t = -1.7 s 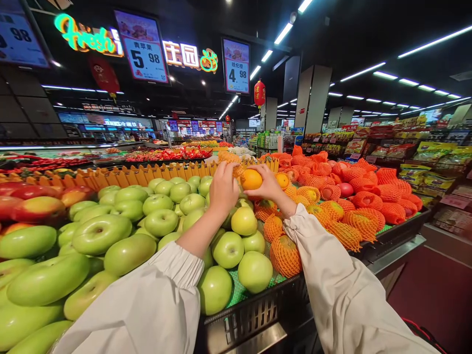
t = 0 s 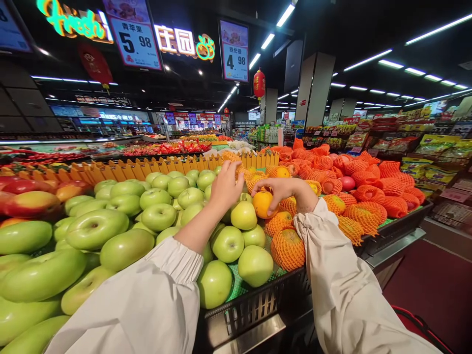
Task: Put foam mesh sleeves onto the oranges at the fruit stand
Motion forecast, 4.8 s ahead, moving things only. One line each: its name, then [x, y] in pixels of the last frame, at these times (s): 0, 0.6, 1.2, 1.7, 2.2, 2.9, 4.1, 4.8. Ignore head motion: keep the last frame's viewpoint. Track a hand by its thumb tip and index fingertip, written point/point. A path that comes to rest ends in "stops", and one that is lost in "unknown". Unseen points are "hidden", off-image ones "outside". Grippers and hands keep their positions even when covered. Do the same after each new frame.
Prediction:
orange foam mesh sleeve: [232, 161] [256, 169] [267, 168] [264, 184] [266, 192] [266, 189] [264, 182] [265, 198]
left hand: [241, 173]/[240, 164] [254, 170]/[247, 169] [257, 174]/[258, 174] [252, 177]/[247, 187] [254, 190]/[242, 198] [254, 190]/[241, 198] [251, 182]/[259, 178] [251, 197]/[253, 199]
right hand: [269, 215]/[254, 197] [257, 156]/[249, 165] [267, 152]/[267, 160] [265, 185]/[260, 174] [262, 187]/[264, 186] [259, 187]/[264, 188] [272, 173]/[273, 163] [275, 197]/[266, 193]

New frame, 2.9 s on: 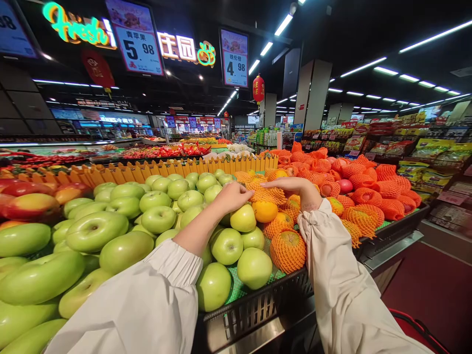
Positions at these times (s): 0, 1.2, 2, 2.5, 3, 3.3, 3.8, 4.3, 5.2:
orange: [265, 209] [265, 209] [265, 209] [265, 209] [261, 199] [254, 177] [246, 172] [236, 166] hidden
orange foam mesh sleeve: [265, 192] [263, 185] [264, 201] [264, 201] [260, 191] [255, 173] [248, 170] [238, 165] hidden
left hand: [253, 192]/[240, 200] [251, 184]/[258, 181] [250, 200]/[253, 201] [251, 199]/[242, 202] [250, 194]/[252, 195] [240, 173]/[241, 172] [234, 165]/[248, 172] [229, 168]/[229, 169] unknown
right hand: [259, 190]/[264, 191] [272, 176]/[272, 166] [275, 199]/[265, 196] [264, 198]/[256, 194] [264, 209]/[255, 185] [252, 190]/[254, 163] [245, 189]/[248, 157] [250, 164]/[251, 169] unknown

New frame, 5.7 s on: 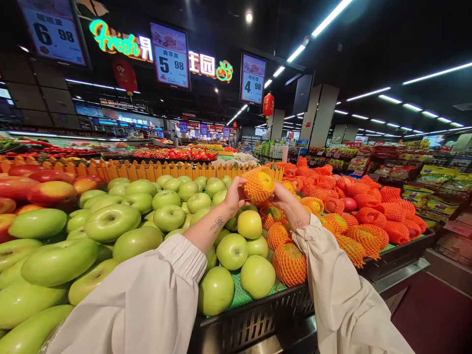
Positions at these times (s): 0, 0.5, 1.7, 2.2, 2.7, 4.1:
orange: hidden [257, 183] [254, 191] [262, 182] [266, 173] [259, 180]
orange foam mesh sleeve: hidden [255, 185] [254, 191] [259, 182] [264, 174] [257, 180]

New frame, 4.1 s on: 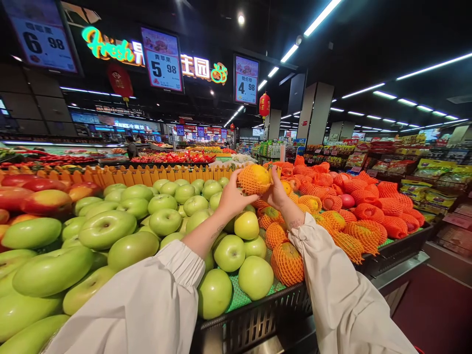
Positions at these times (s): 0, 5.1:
orange: [254, 180] [295, 174]
orange foam mesh sleeve: [253, 180] [295, 176]
left hand: [258, 195]/[245, 170] [246, 183]/[245, 191]
right hand: [266, 166]/[250, 173] [289, 177]/[302, 172]

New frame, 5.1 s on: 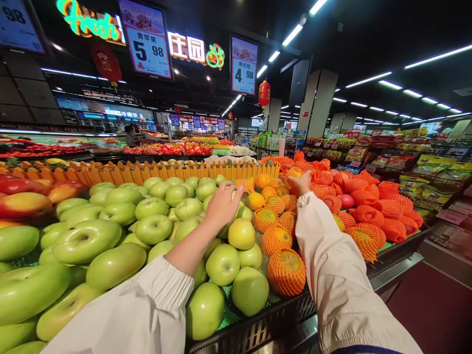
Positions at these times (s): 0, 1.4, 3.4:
right hand: [288, 176]/[302, 171] [244, 184]/[251, 186] unknown

